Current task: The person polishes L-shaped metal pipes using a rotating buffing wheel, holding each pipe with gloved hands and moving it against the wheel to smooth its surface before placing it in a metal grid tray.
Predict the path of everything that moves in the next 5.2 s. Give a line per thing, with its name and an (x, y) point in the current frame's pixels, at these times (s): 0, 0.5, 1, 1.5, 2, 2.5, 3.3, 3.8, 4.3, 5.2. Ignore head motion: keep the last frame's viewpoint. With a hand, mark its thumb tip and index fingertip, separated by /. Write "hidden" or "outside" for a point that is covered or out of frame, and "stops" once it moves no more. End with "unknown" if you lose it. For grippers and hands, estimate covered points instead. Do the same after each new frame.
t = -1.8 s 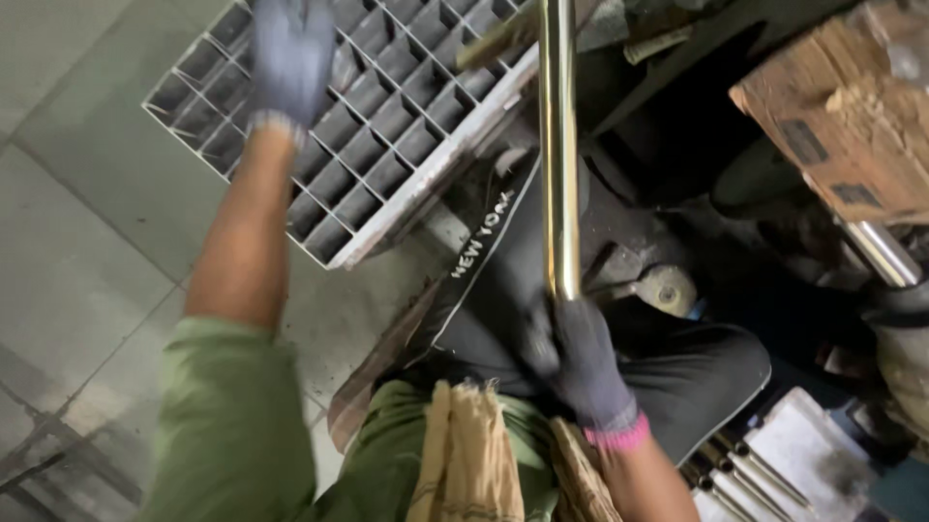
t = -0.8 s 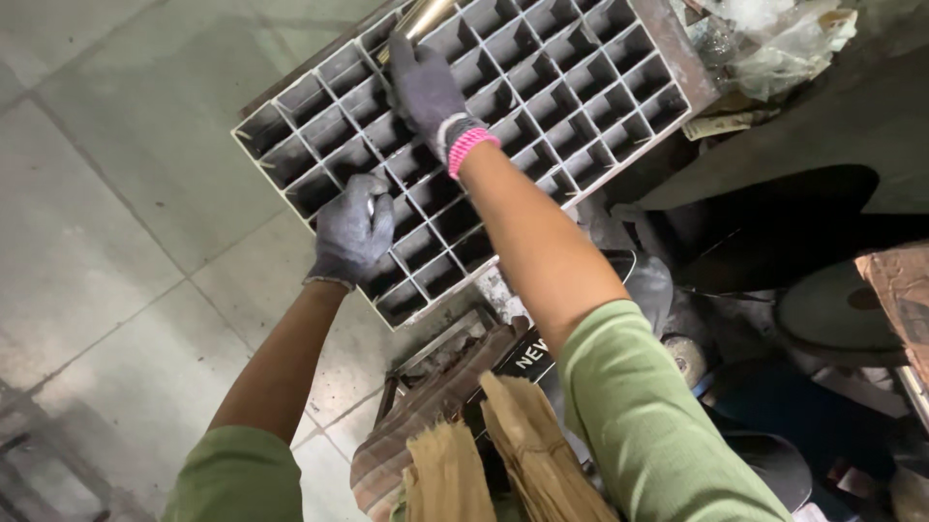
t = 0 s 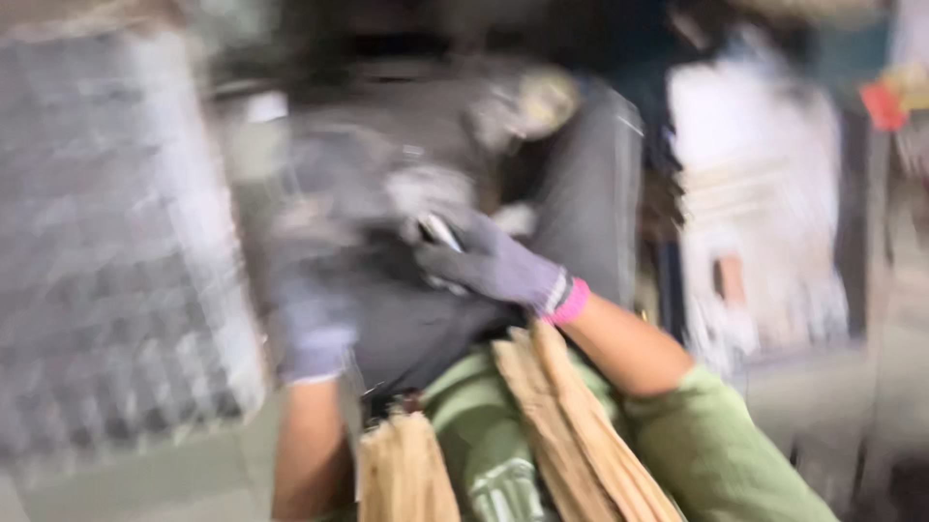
L-shaped brass pipe: (733, 212) (733, 212) (733, 212) (733, 212) (733, 212) (733, 212) (758, 287) (760, 291) (772, 290) (484, 87)
reddish-brown polishing compound bar: (729, 278) (802, 332) (797, 283) (621, 75) (836, 349) (773, 352) stops
left hand: (327, 248)/(329, 224) (423, 173)/(426, 171) (472, 168)/(477, 159) (472, 145)/(477, 141) (474, 144)/(480, 136) (461, 141)/(466, 131) (464, 145)/(470, 135) (464, 146)/(470, 133) (476, 147)/(482, 133) (584, 94)/(572, 100)
right hand: (429, 256)/(417, 231) (784, 327)/(796, 333) (793, 251)/(802, 240) (618, 52)/(630, 52) (823, 327)/(863, 344) (771, 242)/(825, 245) (812, 253)/(800, 261) (809, 255)/(799, 260) (814, 256)/(808, 260) (694, 173)/(672, 170)

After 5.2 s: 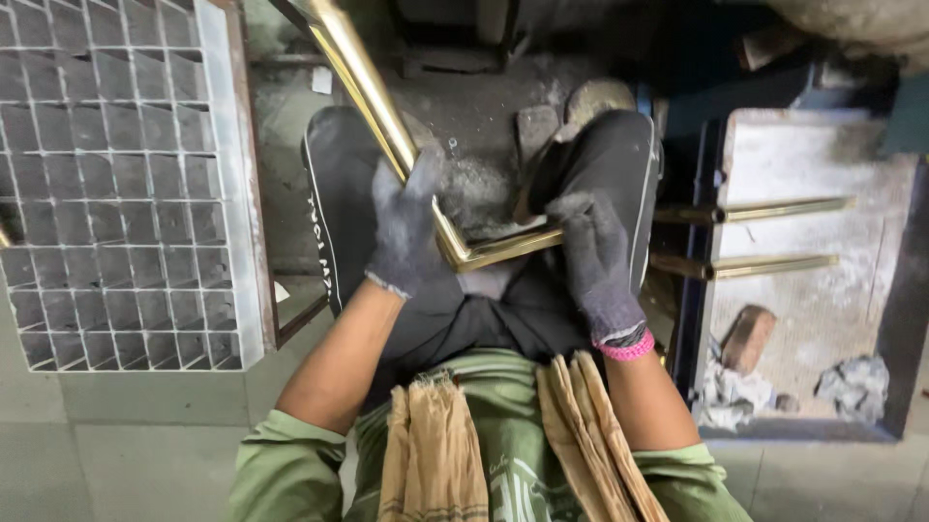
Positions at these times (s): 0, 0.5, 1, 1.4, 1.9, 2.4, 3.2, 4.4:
L-shaped brass pipe: (392, 138) (425, 21) (460, 46) (449, 57) (441, 69) (458, 62) stops
left hand: (441, 162)/(436, 166) outside (447, 23)/(448, 15) (432, 60)/(432, 51) (431, 62)/(427, 55) (434, 45)/(431, 39) (433, 52)/(431, 50) (428, 60)/(427, 63)
right hand: (574, 209)/(558, 206) (540, 36)/(535, 42) (566, 5)/(554, 20) (525, 28)/(510, 46) (543, 26)/(530, 50) (558, 19)/(539, 10) (564, 12)/(537, 13) (570, 2)/(532, 21)

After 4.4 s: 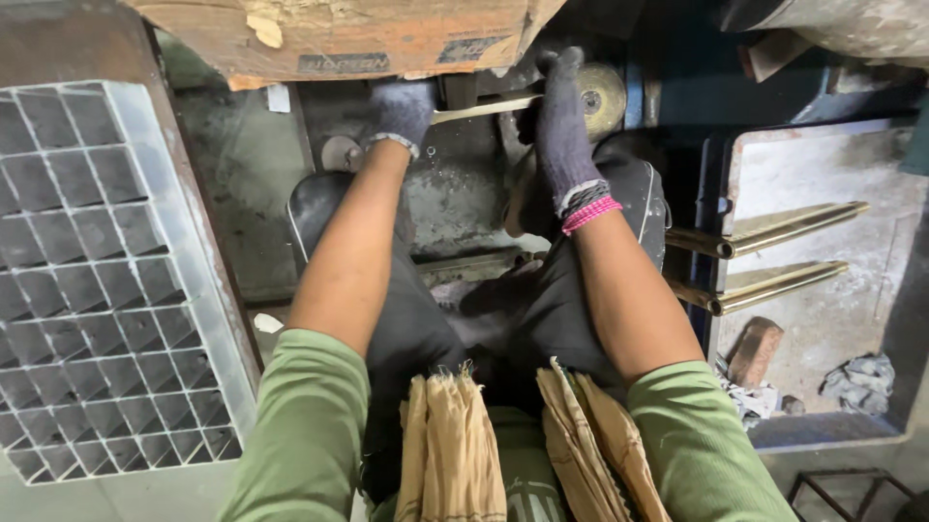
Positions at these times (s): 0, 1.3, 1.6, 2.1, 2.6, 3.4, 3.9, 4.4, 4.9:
L-shaped brass pipe: (453, 113) (371, 213) (357, 149) (421, 131) (519, 97) (343, 211) (370, 198) (375, 161) (376, 142)
left hand: (414, 87)/(413, 89) (470, 230)/(457, 239) (450, 162)/(437, 172) (484, 204)/(460, 184) (516, 186)/(516, 118) (363, 177)/(363, 194) (363, 164)/(381, 187) (350, 116)/(371, 154) (353, 94)/(369, 122)
right hand: (570, 54)/(527, 62) (500, 139)/(480, 158) (479, 113)/(461, 128) (504, 102)/(479, 105) (515, 95)/(480, 89) (438, 155)/(458, 124) (475, 116)/(475, 127) (475, 100)/(463, 97) (468, 80)/(457, 87)

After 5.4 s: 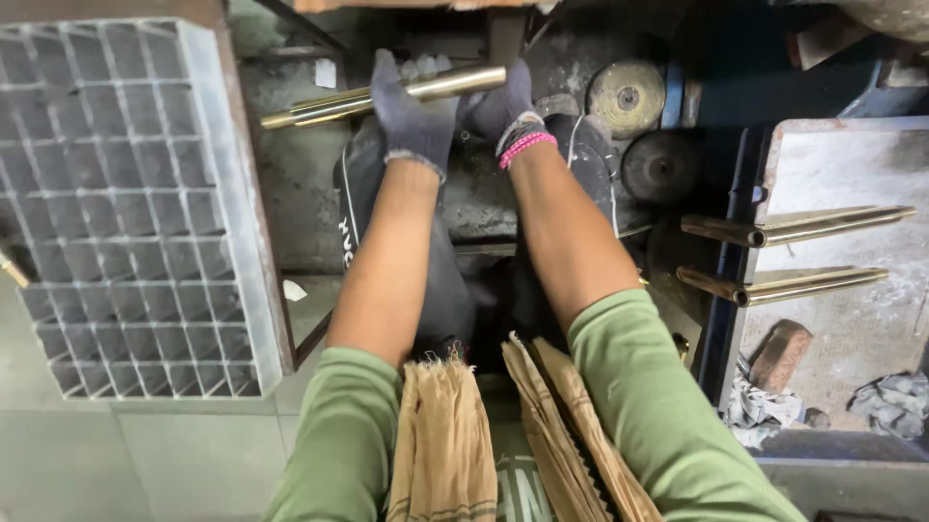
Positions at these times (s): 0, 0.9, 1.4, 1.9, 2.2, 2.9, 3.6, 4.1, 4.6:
L-shaped brass pipe: (399, 93) (369, 406) (563, 400) (633, 338) (627, 300) (627, 137) (602, 73) (639, 315) (650, 375)
left hand: (380, 51)/(398, 75) outside/(381, 485) (515, 399)/(519, 366) (466, 200)/(480, 176) (496, 170)/(518, 174) (508, 81)/(522, 92) (499, 70)/(518, 75) (507, 142)/(538, 141) (540, 199)/(566, 185)
right hand: (506, 57)/(482, 59) (494, 299)/(482, 285) (508, 336)/(508, 309) (634, 339)/(642, 311) (642, 307)/(652, 271) (617, 159)/(628, 135) (568, 90)/(599, 75) (632, 309)/(633, 287) (649, 384)/(655, 348)

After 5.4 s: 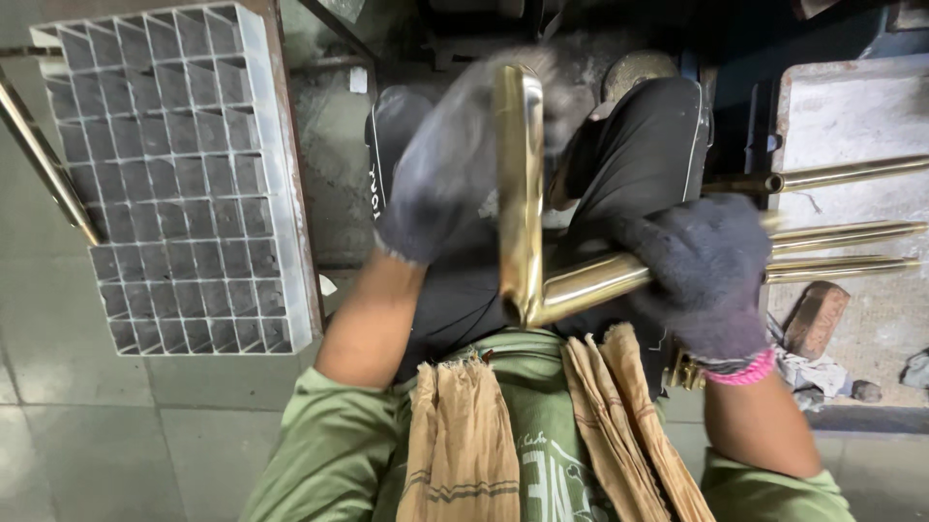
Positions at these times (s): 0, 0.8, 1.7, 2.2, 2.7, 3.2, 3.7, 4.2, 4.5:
L-shaped brass pipe: (617, 276) (427, 299) (400, 278) (540, 230) (493, 128) (486, 114) (483, 103) stops
reddish-brown polishing compound bar: (814, 319) (832, 280) (801, 181) (784, 126) stops
left hand: (475, 110)/(520, 111) (424, 218)/(426, 222) (457, 240)/(463, 235) (547, 229)/(553, 199) (525, 122)/(510, 135) (513, 94)/(503, 102) (510, 75)/(500, 81) (508, 72)/(499, 81) (505, 66)/(498, 74)
right hand: (610, 264)/(610, 227) (796, 273)/(819, 289) unknown

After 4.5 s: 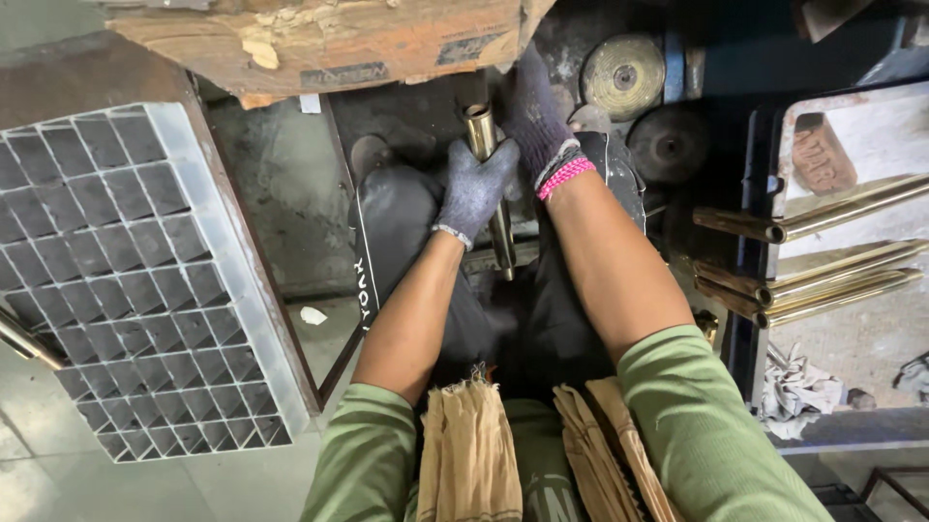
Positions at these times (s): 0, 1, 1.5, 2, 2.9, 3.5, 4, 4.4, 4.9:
L-shaped brass pipe: (488, 167) (466, 176) (436, 197) (561, 340) (497, 157) (532, 158) (490, 184) (501, 161) (501, 190)
left hand: (516, 143)/(509, 154) (496, 115)/(497, 126) (458, 136)/(454, 144) (278, 407)/(352, 297) (326, 201)/(388, 151) (331, 174)/(390, 126) (380, 76)/(432, 63) (406, 67)/(445, 43) (386, 92)/(418, 67)
right hand: (521, 35)/(489, 33) (610, 161)/(538, 168) (539, 174)/(502, 164) (506, 351)/(498, 299) (463, 129)/(470, 140) (489, 136)/(498, 141) (446, 163)/(457, 178) (446, 134)/(460, 155) (459, 176)/(475, 190)

